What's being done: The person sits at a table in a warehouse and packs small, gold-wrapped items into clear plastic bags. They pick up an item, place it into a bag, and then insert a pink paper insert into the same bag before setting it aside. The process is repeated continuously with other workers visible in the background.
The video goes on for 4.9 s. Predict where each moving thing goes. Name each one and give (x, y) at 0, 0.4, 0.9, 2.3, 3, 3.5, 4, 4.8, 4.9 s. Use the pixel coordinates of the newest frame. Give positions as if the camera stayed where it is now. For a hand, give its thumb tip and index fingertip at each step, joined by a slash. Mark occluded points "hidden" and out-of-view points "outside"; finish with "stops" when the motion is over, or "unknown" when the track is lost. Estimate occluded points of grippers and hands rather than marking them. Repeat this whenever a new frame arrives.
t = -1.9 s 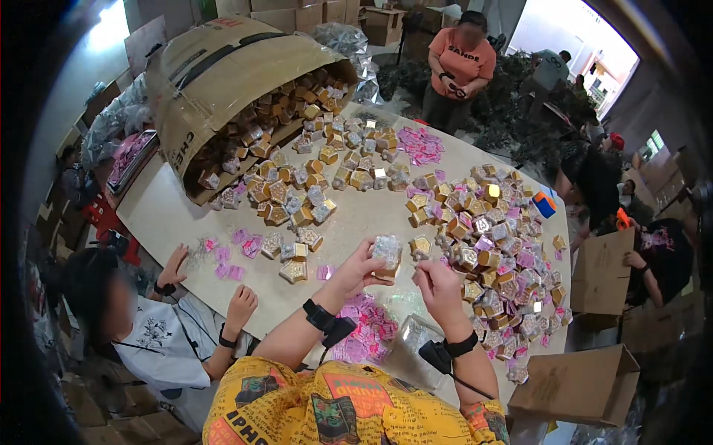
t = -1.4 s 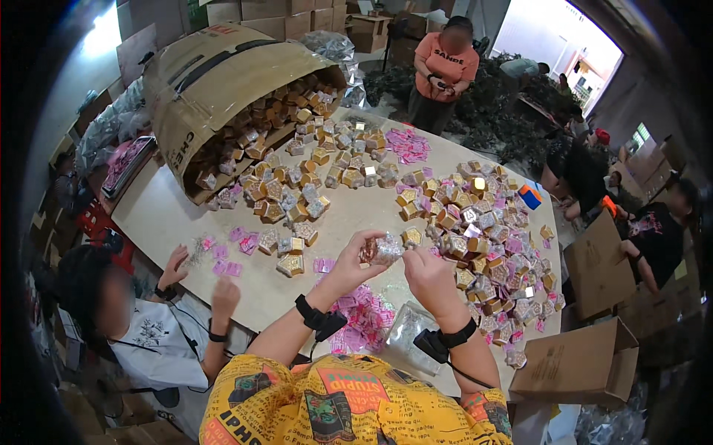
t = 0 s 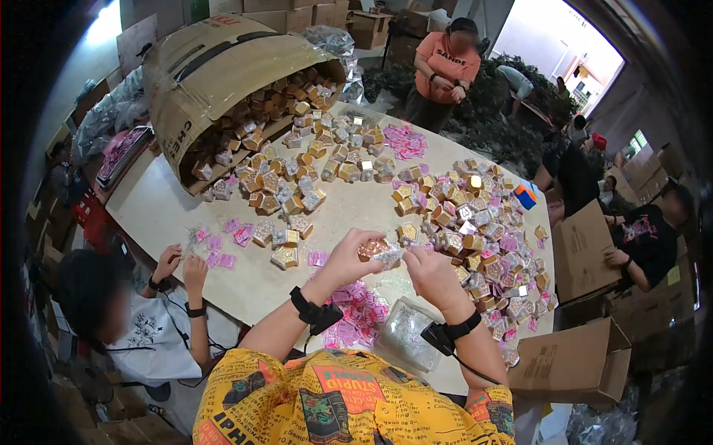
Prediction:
gold house-shaped ornament: (379, 253) (381, 251) (382, 252) (387, 257) (382, 287) (392, 301) hidden hidden hidden
pink paper tag: hidden hidden hidden hidden (391, 303) (411, 303) hidden hidden hidden
left hand: (380, 266)/(381, 237) (381, 264)/(383, 235) (381, 266)/(382, 236) (385, 267)/(387, 242) (381, 298)/(387, 274) (378, 310)/(378, 278) (340, 323)/(342, 305) (342, 290)/(342, 279) (343, 286)/(343, 275)
right hand: (414, 265)/(412, 263) (412, 262)/(412, 263) (409, 265)/(411, 264) (404, 261)/(406, 260) (398, 295)/(402, 301) (413, 284)/(415, 287) (406, 334)/(412, 324) (415, 327)/(418, 328) (416, 327)/(418, 327)

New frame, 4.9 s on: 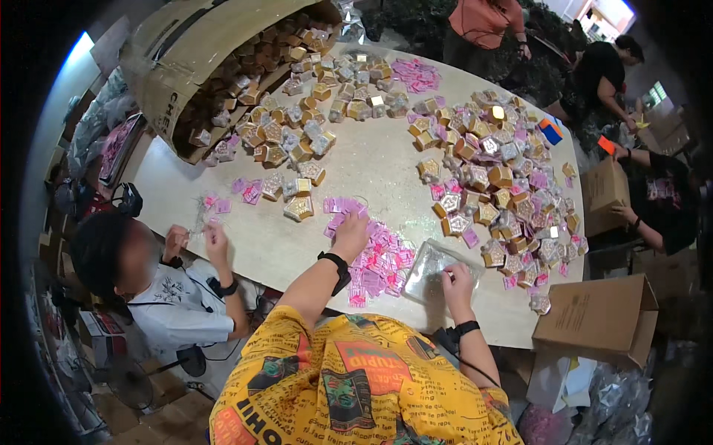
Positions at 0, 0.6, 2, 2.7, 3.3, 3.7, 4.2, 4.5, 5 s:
gold house-shaped ornament: (299, 208) (299, 208) (299, 208) (299, 208) (329, 188) (371, 192) (376, 199) (379, 200) (383, 205)
pink paper tag: hidden (361, 201) hidden (391, 241) hidden hidden hidden hidden hidden
left hand: (365, 231)/(364, 219) (357, 206)/(358, 198) (397, 254)/(400, 248) (389, 254)/(390, 256) (338, 197)/(333, 188) (361, 174)/(374, 185) (365, 181)/(377, 187) (368, 182)/(378, 188) (374, 189)/(381, 193)
right hand: (445, 271)/(448, 271) (454, 267)/(454, 267) (411, 250)/(411, 256) (402, 257)/(400, 253) (413, 238)/(412, 235) (397, 213)/(398, 208) (398, 218)/(399, 212) (400, 218)/(402, 217) (400, 219)/(403, 219)

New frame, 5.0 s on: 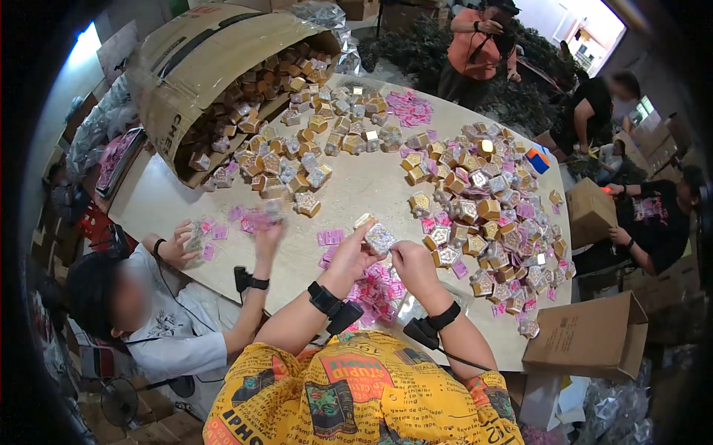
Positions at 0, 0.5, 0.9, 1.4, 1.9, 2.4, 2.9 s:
gold house-shaped ornament: (378, 239) (387, 246) (390, 250) (394, 256) hidden hidden hidden
left hand: (369, 223)/(376, 227) (375, 229)/(383, 232) (376, 234)/(384, 236) (381, 239)/(390, 249) (338, 261)/(335, 251) (336, 243)/(335, 237) (347, 244)/(341, 229)
right hand: (394, 252)/(396, 252) (393, 267)/(391, 268) (397, 272)/(396, 273) (398, 268)/(400, 275) (464, 270)/(467, 262) (429, 311)/(431, 311) (435, 312)/(437, 313)

